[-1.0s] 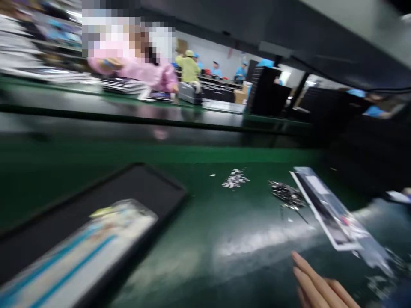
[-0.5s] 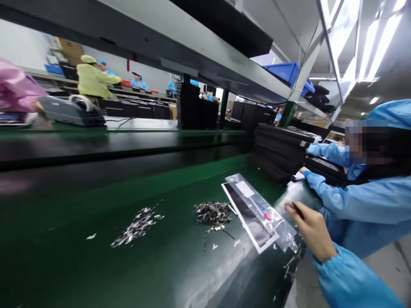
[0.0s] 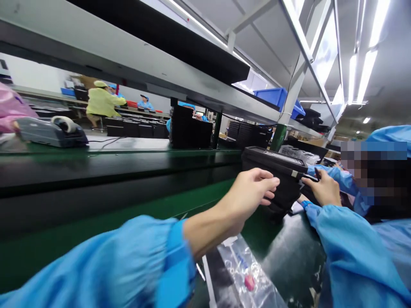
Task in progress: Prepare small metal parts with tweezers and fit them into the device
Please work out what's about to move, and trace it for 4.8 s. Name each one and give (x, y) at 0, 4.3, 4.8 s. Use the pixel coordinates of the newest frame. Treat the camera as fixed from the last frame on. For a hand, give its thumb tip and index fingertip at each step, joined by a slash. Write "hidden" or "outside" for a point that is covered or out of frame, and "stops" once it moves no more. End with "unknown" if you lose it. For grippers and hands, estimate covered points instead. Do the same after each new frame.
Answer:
black tray holding an opened device: (275, 160) outside outside
black tweezers: (310, 177) hidden outside
left hand: (278, 180)/(279, 181) outside outside

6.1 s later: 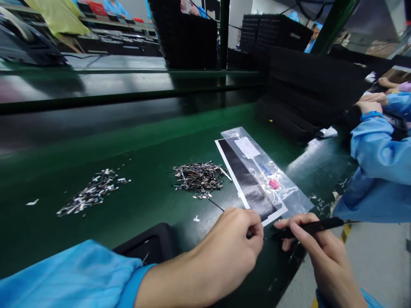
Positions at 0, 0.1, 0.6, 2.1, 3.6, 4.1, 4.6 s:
black tweezers: (310, 228) (311, 233) (311, 219) (314, 216) (310, 219) (321, 235) hidden
left hand: (255, 240)/(257, 251) (255, 237)/(258, 247) (265, 223)/(264, 228) (265, 222)/(263, 226) (262, 223)/(270, 222) (264, 222)/(271, 222) (265, 228)/(272, 220)
right hand: (296, 228)/(286, 227) (292, 234)/(287, 228) (294, 217)/(291, 217) (303, 215)/(301, 213) (292, 214)/(292, 214) (297, 234)/(297, 224) unknown

